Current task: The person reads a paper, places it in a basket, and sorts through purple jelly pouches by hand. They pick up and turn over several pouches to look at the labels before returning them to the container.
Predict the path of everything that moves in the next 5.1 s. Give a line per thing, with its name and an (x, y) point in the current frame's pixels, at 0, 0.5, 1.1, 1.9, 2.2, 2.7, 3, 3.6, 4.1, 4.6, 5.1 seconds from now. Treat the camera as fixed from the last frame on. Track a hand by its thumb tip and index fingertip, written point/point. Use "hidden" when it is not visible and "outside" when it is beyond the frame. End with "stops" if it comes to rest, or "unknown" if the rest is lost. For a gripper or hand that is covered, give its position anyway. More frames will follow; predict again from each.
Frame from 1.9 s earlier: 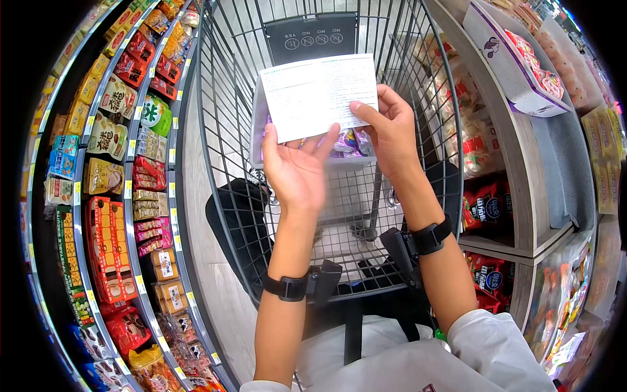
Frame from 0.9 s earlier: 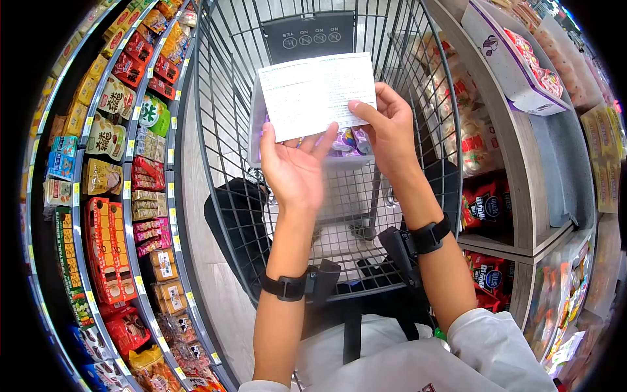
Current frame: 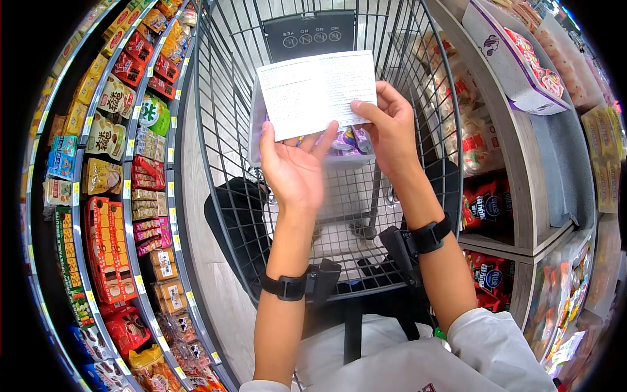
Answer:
white printed paper: (317, 93) (317, 93) (317, 93) (317, 93) (315, 104) (358, 118) (360, 114) (398, 89) (393, 107) stops
right hand: (355, 100)/(357, 87) (355, 101)/(359, 87) (360, 103)/(359, 88) (363, 104)/(360, 88) (345, 107)/(340, 101) (372, 113)/(376, 105) (360, 130)/(365, 120) (342, 128)/(366, 106) (347, 142)/(364, 126) (350, 155)/(359, 151) (348, 152)/(365, 136)

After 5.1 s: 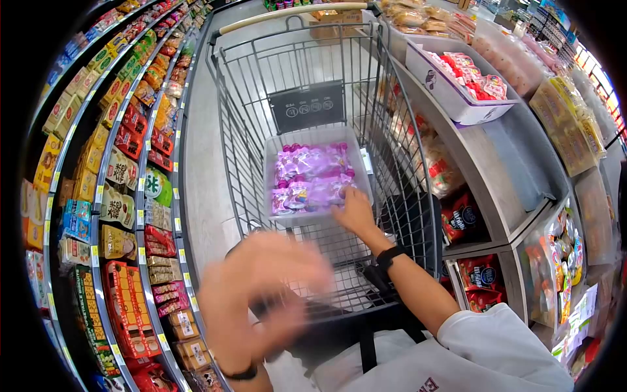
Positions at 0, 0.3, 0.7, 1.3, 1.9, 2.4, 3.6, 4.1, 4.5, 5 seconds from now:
purple jelly pouch: hidden hidden hidden hidden hidden hidden (304, 160) (301, 171) (308, 170) (315, 175)
left hand: (301, 292)/(312, 280) (253, 233)/(267, 220) (260, 239)/(275, 227) (270, 240)/(280, 231) (309, 201)/(306, 186) (312, 197)/(309, 182) (289, 159)/(294, 151) (294, 159)/(292, 150) (300, 159)/(300, 150) (309, 163)/(305, 153)
right hand: (334, 204)/(345, 188) (319, 202)/(342, 177) (321, 192)/(321, 172) (323, 199)/(319, 178) (324, 197)/(315, 180) (333, 189)/(322, 180) (324, 164)/(318, 157) (319, 163)/(316, 156) (324, 165)/(326, 165) (330, 163)/(327, 143)

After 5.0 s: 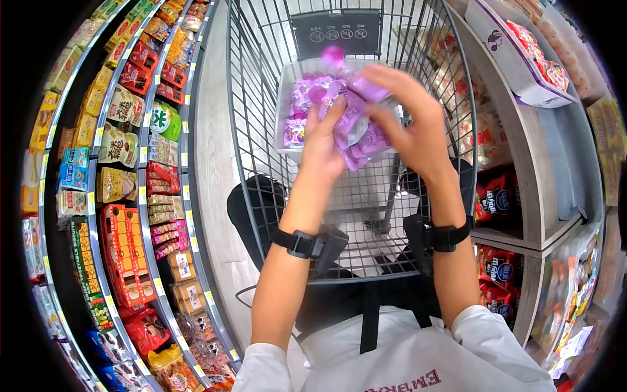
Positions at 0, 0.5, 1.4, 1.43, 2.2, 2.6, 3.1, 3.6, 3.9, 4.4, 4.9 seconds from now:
purple jelly pouch: (345, 115) (343, 114) (350, 129) (349, 129) (352, 128) (351, 127) (351, 128) (352, 128) (352, 128) (360, 144) (365, 209)
purple jelly pouch: hidden hidden hidden hidden hidden hidden hidden hidden hidden (344, 90) (350, 119)
purple jelly pouch: (361, 81) (383, 110) (386, 116) (385, 116) (386, 113) (384, 113) (385, 115) (385, 115) (384, 115) (389, 114) (392, 120)
left hand: (340, 98)/(334, 85) (304, 87)/(340, 74) (301, 91)/(343, 82) (301, 91)/(343, 82) (301, 91)/(340, 82) (300, 88)/(339, 76) (300, 89)/(338, 77) (333, 98)/(333, 78) (334, 99)/(333, 77) (308, 86)/(333, 67) (332, 89)/(333, 67)
right hand: (373, 100)/(371, 73) (362, 130)/(360, 88) (367, 128)/(362, 99) (367, 129)/(362, 100) (368, 128)/(362, 104) (367, 127)/(362, 105) (366, 128)/(361, 105) (367, 128)/(362, 105) (369, 127)/(364, 105) (397, 91)/(392, 73) (387, 97)/(387, 73)

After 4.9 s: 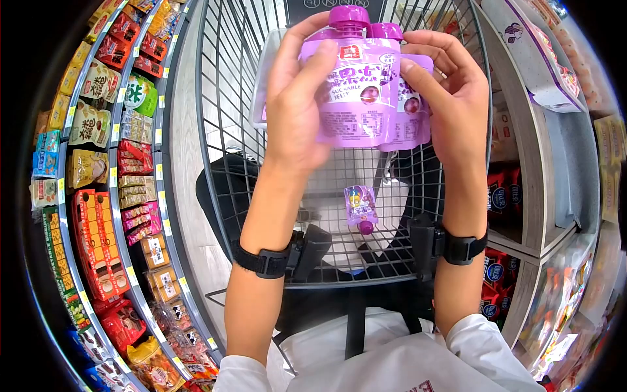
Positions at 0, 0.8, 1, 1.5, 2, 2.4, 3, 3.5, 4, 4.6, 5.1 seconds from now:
purple jelly pouch: (351, 86) (351, 86) (351, 86) (350, 87) (352, 90) (353, 90) (351, 91) (348, 91) (347, 99) (334, 197) (334, 197)
left hand: (332, 43)/(334, 19) (332, 40)/(336, 21) (312, 29)/(339, 18) (300, 30)/(349, 18) (313, 30)/(353, 21) (317, 33)/(356, 25) (301, 29)/(355, 26) (288, 27)/(352, 25) (284, 26)/(352, 23) (269, 30)/(341, 21) (271, 30)/(343, 26)

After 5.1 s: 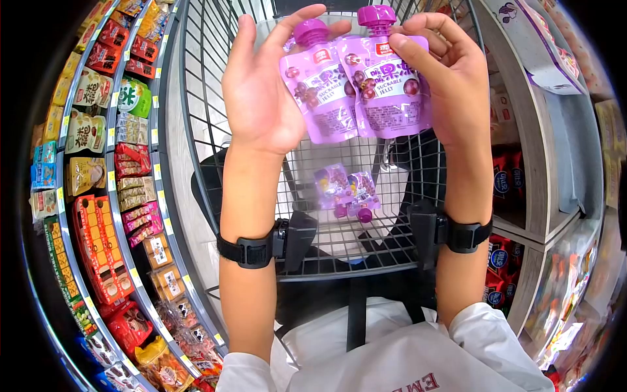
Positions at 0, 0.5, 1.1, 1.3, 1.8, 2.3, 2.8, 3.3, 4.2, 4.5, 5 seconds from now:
purple jelly pouch: (321, 88) (321, 88) (311, 155) (306, 147) stops
purple jelly pouch: (386, 80) (386, 81) (350, 150) (341, 149) stops
purple jelly pouch: hidden hidden hidden hidden hidden (340, 92) (347, 82) (372, 48) (383, 71) (470, 78) (484, 91)
purple jelly pouch: hidden hidden hidden hidden hidden hidden hidden (303, 63) (332, 87) (312, 80) (310, 76)
purple jelly pouch: hidden hidden hidden hidden hidden hidden hidden hidden (302, 116) (295, 111) (289, 109)
purple jelly pouch: hidden hidden hidden hidden hidden hidden hidden hidden (280, 115) (263, 113) (261, 110)
left hand: (245, 18)/(321, 7) (242, 20)/(320, 8) (315, 81)/(306, 67) (307, 83)/(286, 71) (345, 83)/(310, 80) (335, 58)/(310, 67) (323, 60)/(317, 69) (295, 41)/(294, 32) (258, 62)/(325, 49) (235, 65)/(309, 41) (239, 63)/(311, 42)
right hand: (400, 40)/(405, 23) (398, 39)/(402, 24) (350, 84)/(358, 79) (343, 87)/(356, 83) (350, 53)/(345, 67) (338, 67)/(339, 75) (339, 82)/(339, 71) (373, 41)/(364, 41) (391, 54)/(388, 52) (494, 60)/(415, 18) (496, 60)/(419, 24)

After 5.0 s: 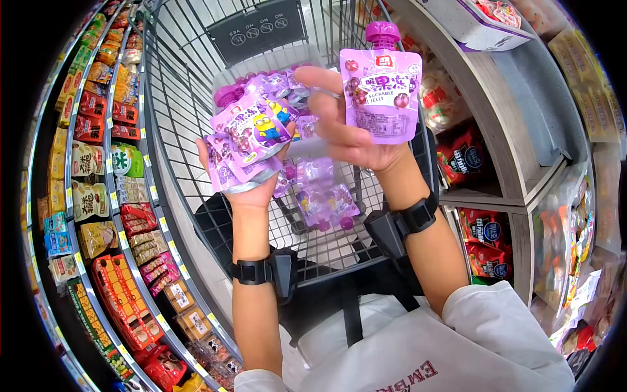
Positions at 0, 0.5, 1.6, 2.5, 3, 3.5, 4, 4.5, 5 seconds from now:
purple jelly pouch: (381, 92) (310, 209) (310, 209) hidden hidden hidden hidden hidden hidden
purple jelly pouch: (256, 124) (259, 124) (319, 87) (320, 218) stops
purple jelly pouch: hidden hidden (261, 113) (315, 96) (332, 85) (331, 89) (350, 195) stops
purple jelly pouch: (241, 160) (243, 152) (241, 145) (267, 146) (251, 139) (250, 140) (280, 128) (270, 146) (278, 153)
purple jelly pouch: (220, 167) (222, 164) (224, 162) (243, 167) (235, 162) (235, 162) (262, 152) (246, 165) (241, 165)
left hand: (195, 138)/(244, 100) (191, 138)/(237, 101) (195, 135)/(238, 104) (224, 123)/(283, 95) (214, 128)/(257, 103) (210, 129)/(252, 104) (240, 112)/(263, 105) (210, 131)/(261, 92) (201, 133)/(257, 90)
right hand: (373, 63)/(290, 72) (290, 118)/(287, 94) (357, 71)/(287, 75) (303, 124)/(312, 97) (354, 88)/(299, 73) (365, 90)/(298, 83) (288, 134)/(287, 108) (275, 145)/(273, 129) (274, 150)/(271, 139)

